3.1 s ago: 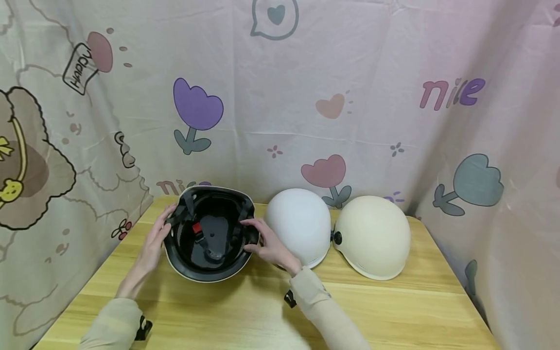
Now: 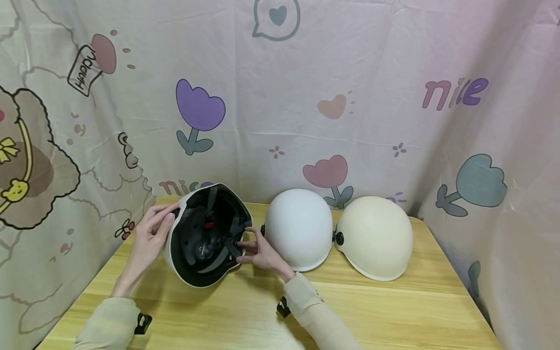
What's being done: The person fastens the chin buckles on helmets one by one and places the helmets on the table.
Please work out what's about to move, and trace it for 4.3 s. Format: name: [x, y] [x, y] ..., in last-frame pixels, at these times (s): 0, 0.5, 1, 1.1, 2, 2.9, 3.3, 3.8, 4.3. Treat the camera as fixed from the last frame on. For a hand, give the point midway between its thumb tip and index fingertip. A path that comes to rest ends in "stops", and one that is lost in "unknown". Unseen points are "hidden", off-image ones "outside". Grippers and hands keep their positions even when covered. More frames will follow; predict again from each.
left hand: [166, 212] [167, 213] [171, 211] [174, 210] [185, 203] stops
right hand: [234, 245] [233, 246] [233, 248] [232, 249] [230, 251] [223, 220] [212, 207] [203, 201] [197, 202]

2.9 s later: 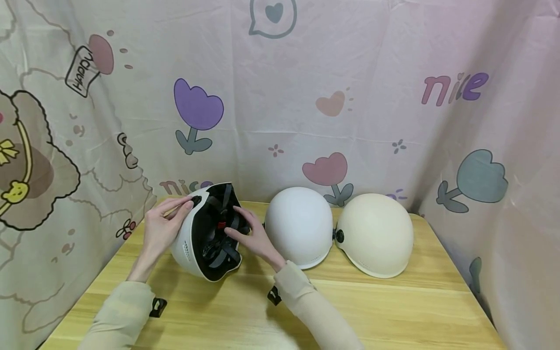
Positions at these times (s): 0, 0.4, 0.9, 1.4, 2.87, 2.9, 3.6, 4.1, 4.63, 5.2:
right hand: [222, 219] [211, 206] [202, 201] [196, 201] [208, 196] [208, 196] [221, 197] [225, 198] stops

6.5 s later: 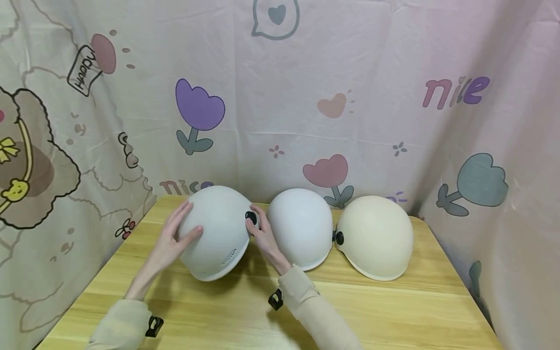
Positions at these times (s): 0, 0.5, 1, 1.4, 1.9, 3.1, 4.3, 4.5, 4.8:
left hand: [188, 217] [189, 219] [195, 235] [195, 239] [197, 237] [199, 231] unknown
right hand: [242, 213] [241, 223] [242, 225] [235, 228] stops

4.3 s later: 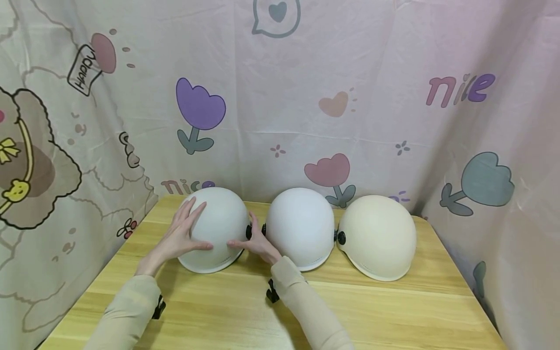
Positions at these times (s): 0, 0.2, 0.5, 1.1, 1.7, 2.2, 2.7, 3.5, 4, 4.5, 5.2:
right hand: [233, 226] [233, 227] [235, 229] [270, 224] [328, 214] [331, 218] [329, 221] [327, 223] [327, 224] [326, 226] [322, 229]

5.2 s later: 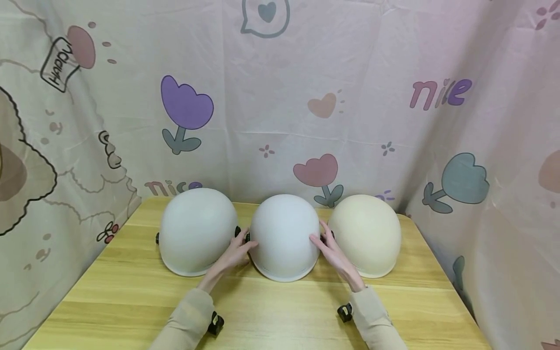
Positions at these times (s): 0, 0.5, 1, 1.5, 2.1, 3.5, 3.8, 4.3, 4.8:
left hand: [246, 236] [245, 236] [241, 235] [240, 229] [241, 222] [261, 206] [266, 207] [267, 218] [257, 231]
right hand: [311, 228] [311, 229] [314, 230] [316, 229] [308, 227] [302, 222] stops

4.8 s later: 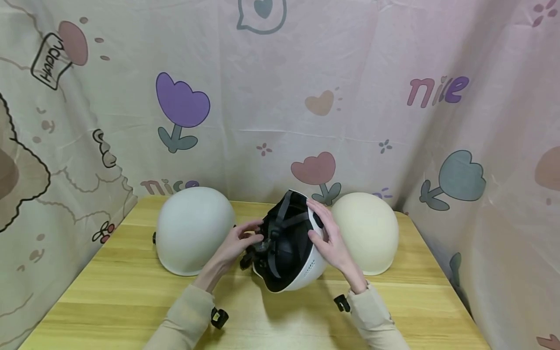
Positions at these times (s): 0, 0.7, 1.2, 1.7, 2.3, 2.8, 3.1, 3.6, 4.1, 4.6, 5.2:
left hand: [255, 230] [247, 241] [243, 236] [241, 230] [237, 232] stops
right hand: [302, 218] [308, 230] [308, 234] [308, 238] [308, 237] [306, 231] [293, 227] [268, 227] [255, 233] [260, 231] [288, 221]

